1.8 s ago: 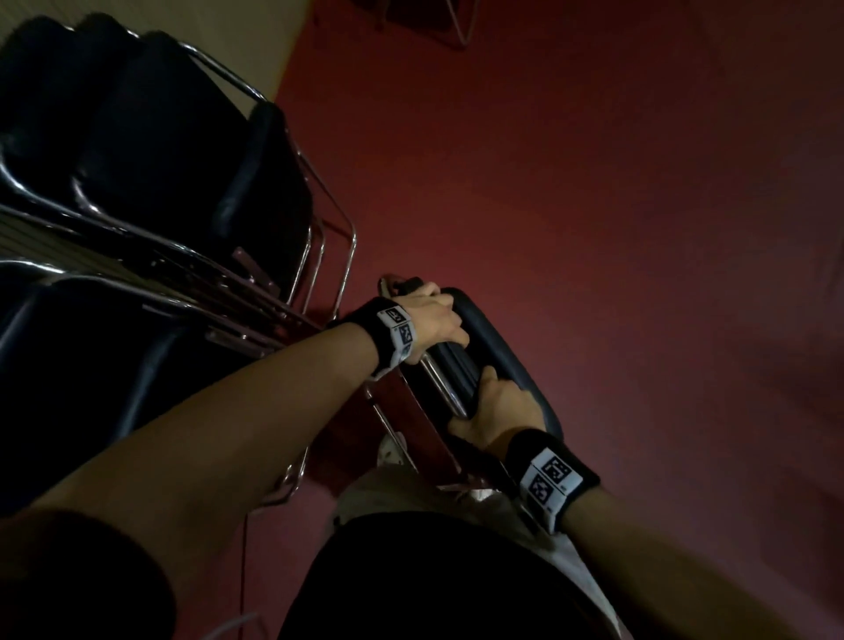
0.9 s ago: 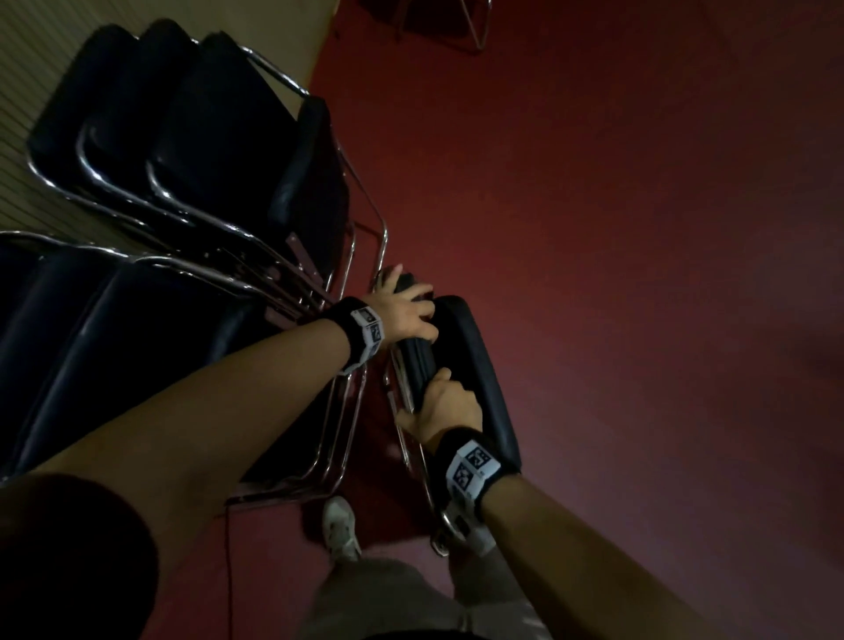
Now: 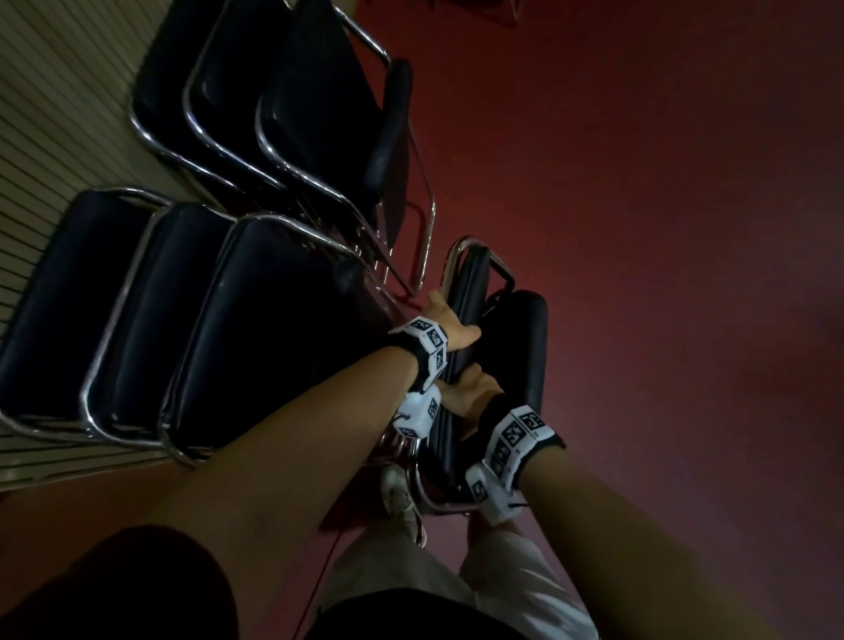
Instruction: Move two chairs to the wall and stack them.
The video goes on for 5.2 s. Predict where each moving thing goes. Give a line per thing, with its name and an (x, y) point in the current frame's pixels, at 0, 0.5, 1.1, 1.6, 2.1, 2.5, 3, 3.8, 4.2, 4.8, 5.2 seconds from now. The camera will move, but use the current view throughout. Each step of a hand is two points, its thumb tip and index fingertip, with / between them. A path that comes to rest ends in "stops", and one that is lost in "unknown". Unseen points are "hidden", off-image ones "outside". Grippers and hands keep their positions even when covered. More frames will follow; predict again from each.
black padded folding chair with chrome frame: (483, 367) (383, 365) (333, 371) (330, 367) (355, 375) (355, 375) hidden hidden hidden hidden hidden
left hand: (476, 332)/(434, 304) (381, 331)/(337, 300) (309, 330)/(268, 316) (298, 312)/(263, 275) (454, 304)/(444, 308) (766, 384)/(754, 388) outside outside outside outside outside
right hand: (415, 377)/(470, 371) (343, 382)/(357, 382) (355, 431)/(362, 396) (346, 434)/(357, 408) (508, 380)/(504, 385) (819, 457)/(800, 463) outside outside outside outside outside

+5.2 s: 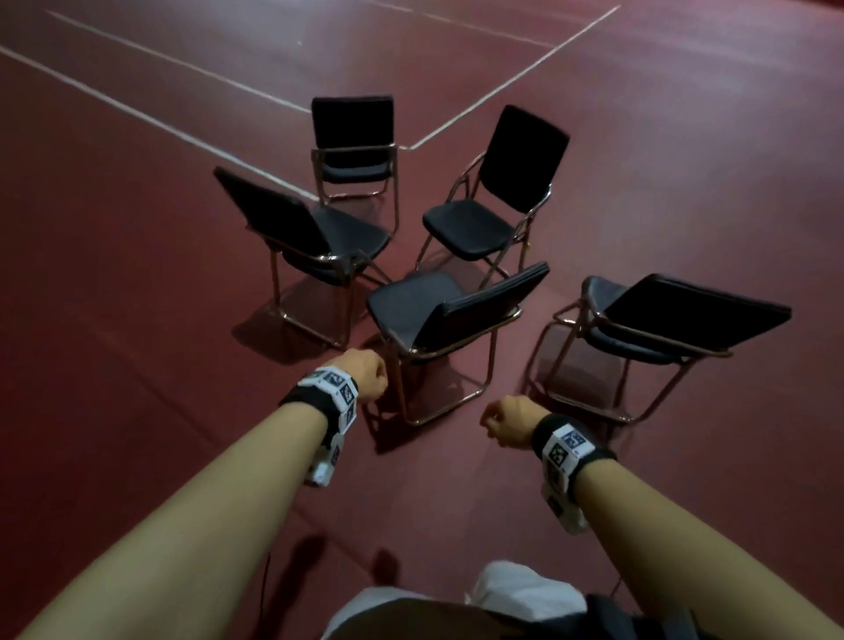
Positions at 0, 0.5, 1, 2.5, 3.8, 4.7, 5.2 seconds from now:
black padded folding chair with chrome frame: (439, 323) (439, 323) (450, 309) (440, 305) (440, 320) (431, 314) (412, 319)
left hand: (382, 375)/(383, 381) (457, 287)/(450, 290) (491, 280)/(478, 271) (458, 244)/(452, 233) (463, 243)/(460, 238) (465, 234)/(450, 239) (447, 247)/(424, 256)
right hand: (491, 416)/(488, 423) (536, 322)/(534, 325) (528, 280)/(528, 262) (479, 212)/(483, 205) (481, 307)/(477, 308) (465, 265)/(467, 263) (437, 266)/(429, 273)

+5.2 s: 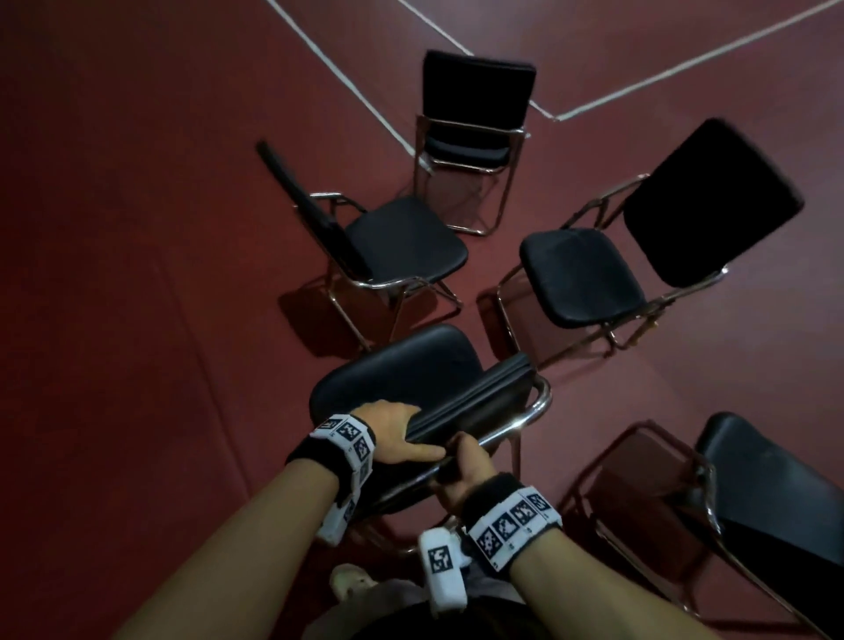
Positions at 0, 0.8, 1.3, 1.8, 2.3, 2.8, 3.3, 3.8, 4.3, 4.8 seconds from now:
black padded folding chair with chrome frame: (429, 406) outside outside outside outside hidden hidden hidden hidden hidden
left hand: (445, 453)/(421, 421) outside outside outside unknown
right hand: (437, 441)/(426, 437) outside outside outside unknown

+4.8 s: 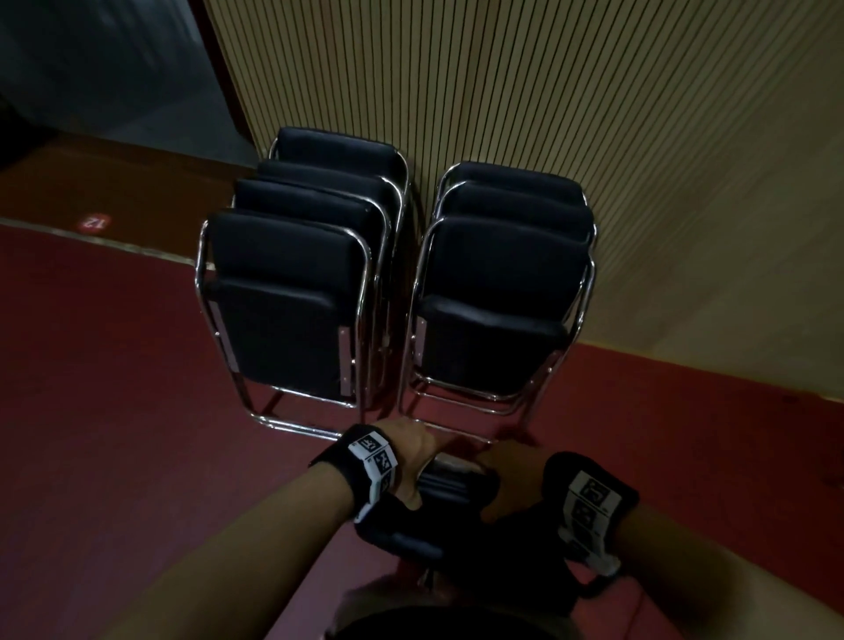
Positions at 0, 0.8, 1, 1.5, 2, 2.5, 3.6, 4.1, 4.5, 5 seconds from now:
black padded folding chair with chrome frame: (468, 532) (465, 378) (457, 355) (475, 348) (501, 302) (500, 295) (492, 302) (487, 311) (481, 304) (484, 304)
left hand: (411, 504)/(422, 463) (426, 353)/(439, 338) (432, 328)/(439, 311) (447, 320)/(450, 301) (455, 269)/(458, 247) (458, 266)/(457, 252) (463, 256)/(464, 249) (458, 265)/(463, 257) (439, 266)/(444, 245) (441, 272)/(443, 246)
right hand: (481, 526)/(480, 492) (477, 370)/(479, 357) (476, 345)/(478, 320) (525, 346)/(529, 327) (527, 292)/(541, 262) (529, 282)/(543, 253) (532, 289)/(556, 268) (532, 296)/(557, 276) (531, 296)/(553, 269) (526, 303)/(545, 270)

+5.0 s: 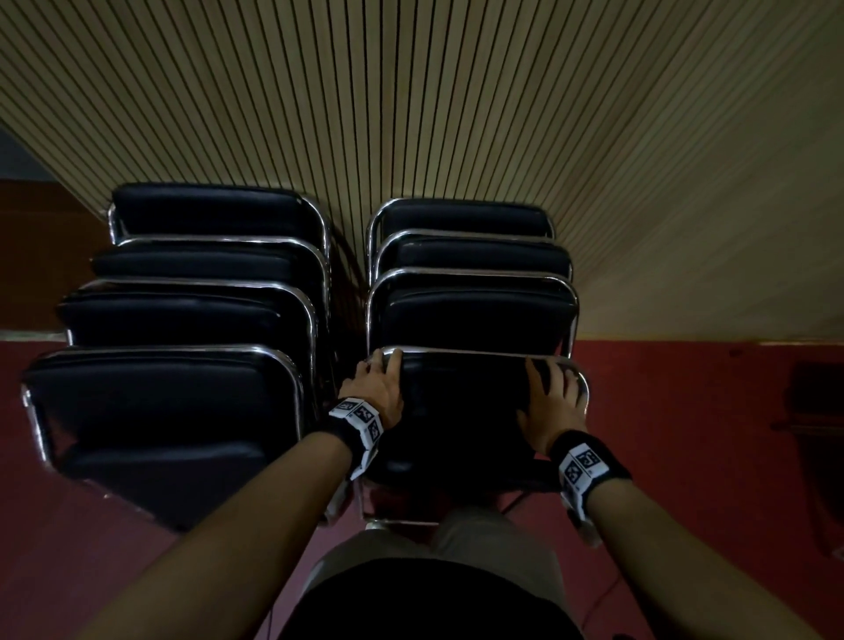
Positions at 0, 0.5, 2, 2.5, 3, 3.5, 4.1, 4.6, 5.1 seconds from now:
left hand: (401, 398)/(394, 351) (388, 416)/(376, 367) unknown
right hand: (517, 411)/(532, 360) (510, 400)/(517, 349) unknown

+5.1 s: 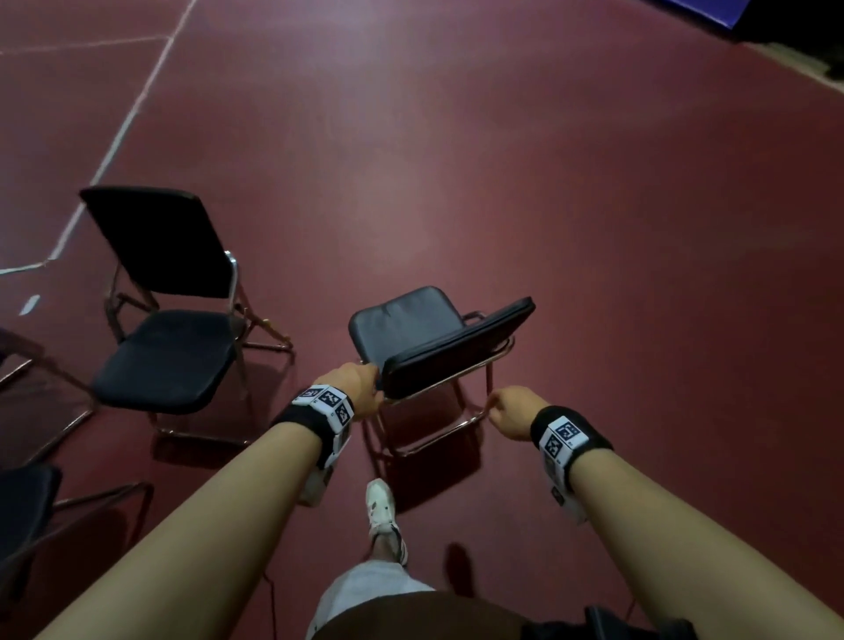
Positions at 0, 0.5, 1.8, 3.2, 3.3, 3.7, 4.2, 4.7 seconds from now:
black padded folding chair with chrome frame: (433, 350) (437, 359) (428, 350) (414, 363) (417, 362) (427, 349) (441, 364) (459, 397)
left hand: (383, 390)/(374, 377) (408, 347)/(401, 334) (382, 257)/(379, 247) (396, 267)/(384, 272) (397, 270)/(385, 272) (411, 274)/(388, 275) (418, 282)/(390, 287) (439, 317)/(439, 324)
right hand: (494, 408)/(492, 411) (455, 329)/(467, 333) (450, 350)/(466, 357) (447, 358)/(450, 374) (446, 354)/(446, 366) (441, 299)/(438, 302) (452, 265)/(435, 284) (464, 299)/(456, 321)

